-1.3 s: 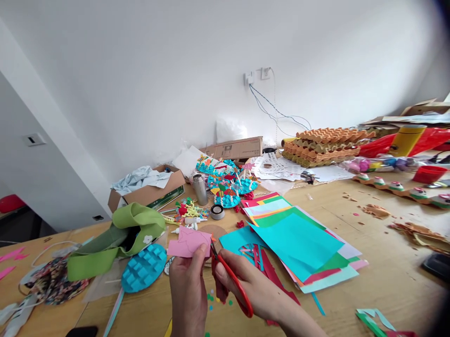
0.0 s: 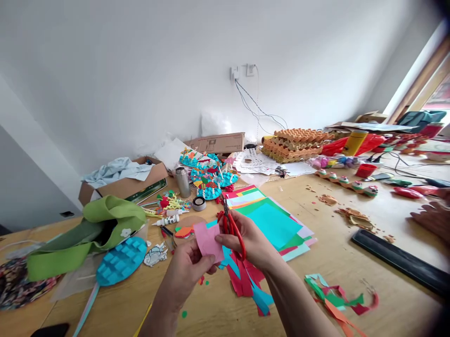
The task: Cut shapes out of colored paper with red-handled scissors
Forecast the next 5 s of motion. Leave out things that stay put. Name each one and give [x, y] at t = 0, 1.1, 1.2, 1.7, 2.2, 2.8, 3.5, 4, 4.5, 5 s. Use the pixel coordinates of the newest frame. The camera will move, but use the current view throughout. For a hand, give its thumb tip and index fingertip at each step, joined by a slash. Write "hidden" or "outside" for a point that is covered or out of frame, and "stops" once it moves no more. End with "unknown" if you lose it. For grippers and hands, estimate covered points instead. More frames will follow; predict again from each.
pink paper piece: [208, 241] [214, 231] [214, 231] [213, 233] [216, 237] [171, 216] [148, 216] [149, 216] [151, 215] [157, 215]
red-handled scissors: [231, 227] [237, 220] [237, 220] [237, 219] [236, 219] [258, 210] outside outside stops
left hand: [219, 256]/[218, 252] [210, 247]/[209, 239] [209, 245]/[208, 240] [205, 241]/[203, 244] [208, 244]/[205, 249] [168, 229]/[161, 233] [145, 235]/[140, 239] [145, 233]/[140, 237] [146, 231]/[144, 236] [152, 231]/[148, 235]
right hand: [212, 242]/[222, 228] [223, 223]/[230, 216] [222, 223]/[230, 216] [223, 223]/[230, 216] [227, 227]/[232, 218] [243, 207]/[250, 207] outside/[216, 328] [212, 334]/[207, 320] [190, 224]/[193, 221] [195, 227]/[200, 231]

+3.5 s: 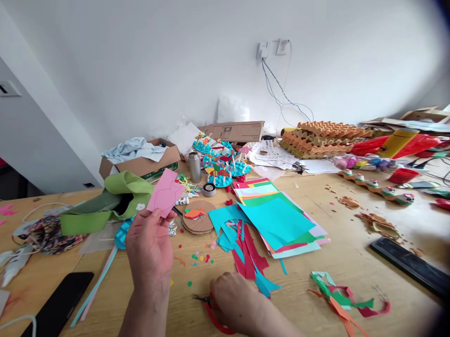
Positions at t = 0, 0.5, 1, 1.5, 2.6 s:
pink paper piece: [165, 193] [166, 193] [169, 193] [174, 193] [175, 193]
red paper cutout: hidden hidden hidden [194, 215] [200, 199]
right hand: [219, 310]/[218, 300] [214, 304]/[211, 292] [199, 207]/[202, 205] [205, 211]/[208, 215] [198, 208]/[204, 214]

